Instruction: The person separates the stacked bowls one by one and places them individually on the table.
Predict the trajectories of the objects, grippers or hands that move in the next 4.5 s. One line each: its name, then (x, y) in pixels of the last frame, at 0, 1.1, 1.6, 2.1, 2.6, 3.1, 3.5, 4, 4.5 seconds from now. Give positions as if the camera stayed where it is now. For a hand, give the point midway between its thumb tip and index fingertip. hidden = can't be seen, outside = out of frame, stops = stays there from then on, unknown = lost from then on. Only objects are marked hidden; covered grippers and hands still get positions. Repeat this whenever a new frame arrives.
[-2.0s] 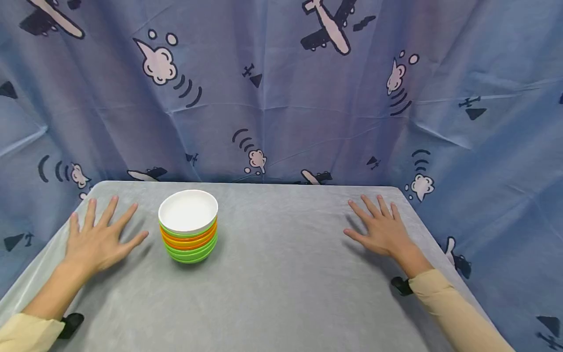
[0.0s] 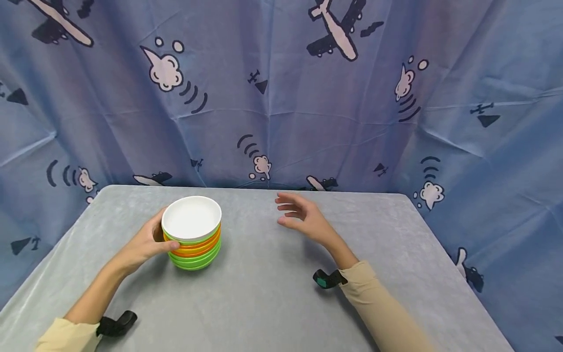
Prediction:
white bowl: (192, 218) (192, 218) (192, 218) (192, 218) (192, 217) (198, 210) (234, 193) (274, 196) (295, 198)
right hand: (287, 207) (235, 213) (223, 215) (215, 216) (214, 215) (221, 207) (255, 192) (293, 196) (312, 198)

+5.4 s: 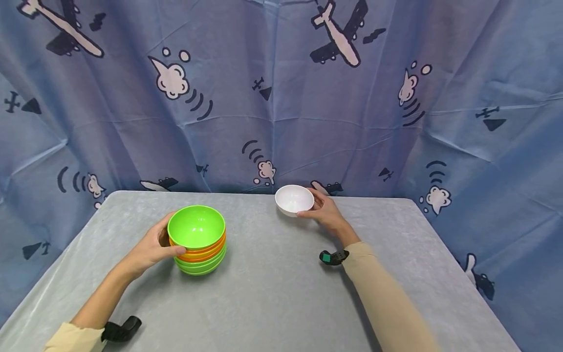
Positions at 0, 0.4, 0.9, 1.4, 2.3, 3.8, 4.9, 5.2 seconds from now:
right hand: (311, 201) (308, 203) (309, 203) (318, 199) (307, 198) (257, 212) (220, 224) (217, 225)

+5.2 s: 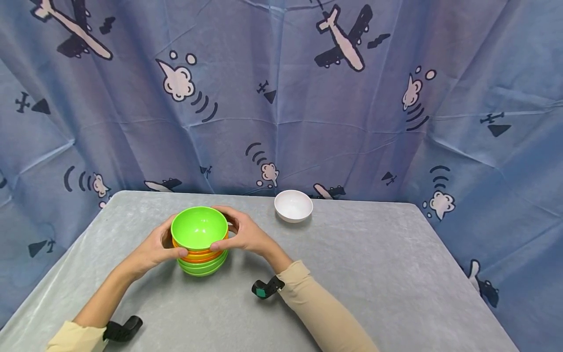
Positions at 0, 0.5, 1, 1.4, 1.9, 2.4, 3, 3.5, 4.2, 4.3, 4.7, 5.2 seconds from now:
green bowl: (200, 229) (200, 227) (205, 218) (226, 206) (261, 203) (297, 200) (339, 197) (341, 207) stops
right hand: (221, 226) (221, 224) (228, 215) (247, 203) (280, 202) (314, 200) (355, 199) (357, 207) (359, 210) (361, 208) (367, 202) (362, 202)

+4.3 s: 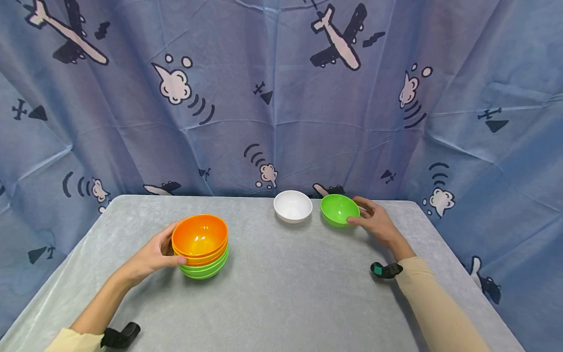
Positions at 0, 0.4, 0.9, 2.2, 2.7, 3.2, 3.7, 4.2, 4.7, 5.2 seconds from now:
orange bowl: (200, 236) (200, 236) (200, 236) (200, 236) (200, 236) (200, 236) (200, 236) (194, 240) (195, 237) (209, 218)
right hand: (360, 207) (366, 201) (361, 201) (315, 207) (283, 211) (247, 220) (229, 229) (222, 231) (223, 230) (235, 214)

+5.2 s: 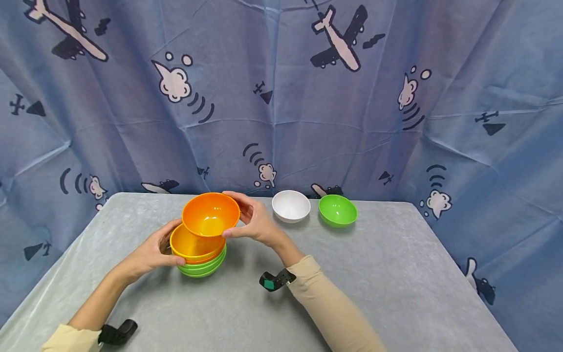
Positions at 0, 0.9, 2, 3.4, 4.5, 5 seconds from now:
orange bowl: (211, 215) (291, 205) (379, 202) (383, 216) stops
right hand: (233, 213) (308, 203) (396, 203) (404, 209) (356, 199) (324, 201)

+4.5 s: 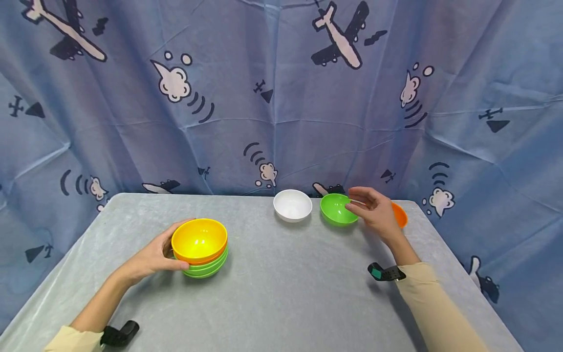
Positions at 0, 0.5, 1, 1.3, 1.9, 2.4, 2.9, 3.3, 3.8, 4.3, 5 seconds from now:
yellow bowl: (200, 240) (200, 240) (200, 240) (200, 240) (200, 240) (199, 240) (199, 237) (210, 219) (255, 211) (291, 214) (353, 213)
right hand: (358, 198) (325, 201) (289, 208) (273, 213) (234, 232) (219, 234) (218, 232) (231, 216) (271, 210) (307, 213) (367, 212)

